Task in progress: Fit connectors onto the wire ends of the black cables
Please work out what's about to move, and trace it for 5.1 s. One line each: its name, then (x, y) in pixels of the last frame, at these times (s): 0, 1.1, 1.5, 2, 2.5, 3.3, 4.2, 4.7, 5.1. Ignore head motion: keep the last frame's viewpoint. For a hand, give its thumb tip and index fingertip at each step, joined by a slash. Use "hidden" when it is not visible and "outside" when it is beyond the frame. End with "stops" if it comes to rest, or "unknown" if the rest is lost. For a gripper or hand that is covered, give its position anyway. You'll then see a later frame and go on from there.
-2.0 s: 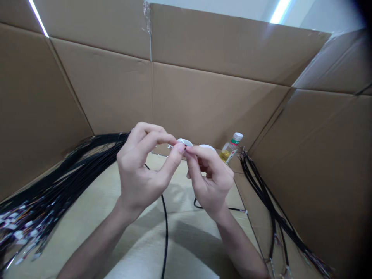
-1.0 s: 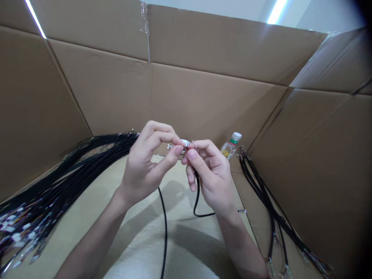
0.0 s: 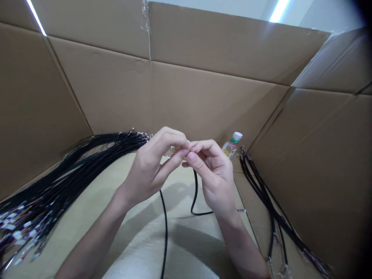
black cable with white connectors: (192, 208) (200, 218) (193, 216) (199, 218) (193, 207) (192, 199) (197, 219) (194, 218) (193, 217)
left hand: (186, 152)/(190, 152) (188, 151)/(184, 138) (193, 155)/(182, 140) (190, 160)/(193, 160) (186, 148)/(185, 151) (190, 144)/(193, 151) (188, 147)/(187, 156) (187, 148)/(182, 166) (189, 149)/(185, 165)
right hand: (187, 153)/(192, 154) (189, 152)/(192, 160) (189, 164)/(194, 170) (190, 158)/(194, 168) (201, 145)/(203, 148) (194, 151)/(194, 150) (187, 159)/(191, 169) (192, 160)/(189, 166) (193, 160)/(188, 165)

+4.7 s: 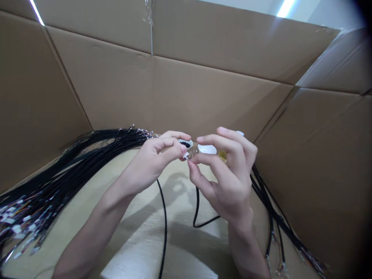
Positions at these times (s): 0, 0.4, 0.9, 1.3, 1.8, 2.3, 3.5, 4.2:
black cable with white connectors: (196, 216) (195, 215) (199, 217) (200, 217) (198, 215) (194, 209) (192, 200) (188, 199)
left hand: (189, 146)/(184, 164) (191, 146)/(186, 162) (193, 148)/(187, 162) (192, 146)/(189, 162) (192, 143)/(194, 158) (189, 143)/(192, 157) (188, 143)/(191, 157) (176, 134)/(181, 128)
right hand: (194, 158)/(191, 164) (196, 158)/(191, 163) (197, 158)/(193, 163) (201, 154)/(199, 163) (199, 150)/(196, 154) (199, 147)/(194, 153) (199, 148)/(194, 153) (183, 150)/(185, 155)

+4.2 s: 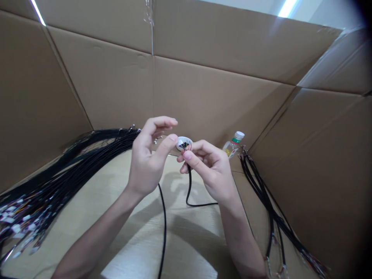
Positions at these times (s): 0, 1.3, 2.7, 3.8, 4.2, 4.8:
black cable with white connectors: (188, 200) (192, 206) (189, 208) (192, 207) (192, 205) (189, 205)
left hand: (176, 134)/(181, 129) (176, 143)/(177, 145) (173, 147)/(181, 150) (181, 147)/(185, 152) (183, 147)/(187, 152) (179, 149)/(191, 153)
right hand: (183, 151)/(184, 155) (185, 148)/(184, 149) (183, 151)/(184, 155) (189, 150)/(192, 150) (193, 149)/(195, 150) (193, 154)/(192, 139)

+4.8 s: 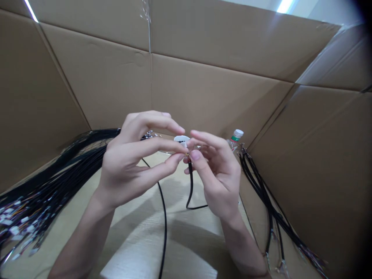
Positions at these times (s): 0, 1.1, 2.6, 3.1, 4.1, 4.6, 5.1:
black cable with white connectors: (188, 204) (193, 216) (181, 193) (181, 207) (193, 204) (195, 201) (198, 193)
left hand: (178, 148)/(189, 152) (187, 147)/(190, 147) (185, 152)/(182, 149) (180, 152)/(183, 158) (198, 156)/(198, 163) (202, 151)/(203, 157) (200, 143)/(201, 148)
right hand: (192, 152)/(191, 137) (197, 150)/(198, 154) (186, 155)/(187, 163) (180, 157)/(183, 165) (192, 161)/(198, 170) (194, 157)/(203, 167) (199, 151)/(200, 155)

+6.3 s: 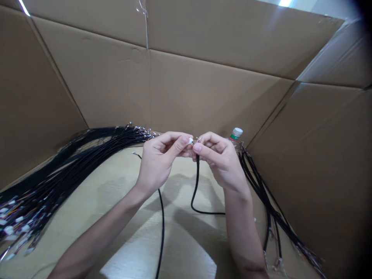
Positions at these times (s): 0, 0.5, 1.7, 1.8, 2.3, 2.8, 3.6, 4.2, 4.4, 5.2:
black cable with white connectors: (192, 203) (193, 208) (200, 214) (198, 208) (214, 222) (189, 202) (186, 202) (187, 191) (186, 202) (189, 217)
left hand: (193, 136)/(194, 141) (191, 139)/(191, 143) (192, 139)/(191, 143) (191, 137)/(191, 141) (191, 139)/(191, 141) (186, 134)/(186, 136) (191, 142)/(192, 144) (190, 142)/(189, 145) (190, 144)/(189, 146) (188, 149)/(187, 154)
right hand: (192, 146)/(197, 149) (189, 144)/(197, 152) (188, 147)/(198, 154) (189, 146)/(197, 147) (192, 142)/(194, 154) (195, 143)/(192, 145) (196, 148)/(195, 152) (196, 146)/(193, 154) (196, 146)/(192, 154) (188, 158)/(189, 162)

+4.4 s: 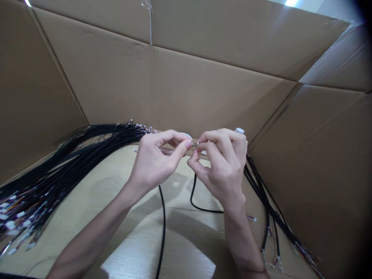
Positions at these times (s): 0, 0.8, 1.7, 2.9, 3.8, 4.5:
black cable with white connectors: (191, 200) (195, 215) (190, 201) (210, 205) (227, 212) (235, 210)
black cable with white connectors: (164, 214) (164, 214) (164, 214) (164, 214) (163, 192) (167, 183)
left hand: (196, 143)/(194, 145) (194, 148)/(193, 153) (199, 149)/(199, 149) (180, 144)/(182, 142) (193, 241)/(188, 244) (217, 153)/(207, 167)
right hand: (202, 145)/(198, 153) (193, 156)/(194, 161) (198, 150)/(196, 157) (193, 137)/(191, 149) (236, 128)/(227, 139) (228, 138)/(223, 148)

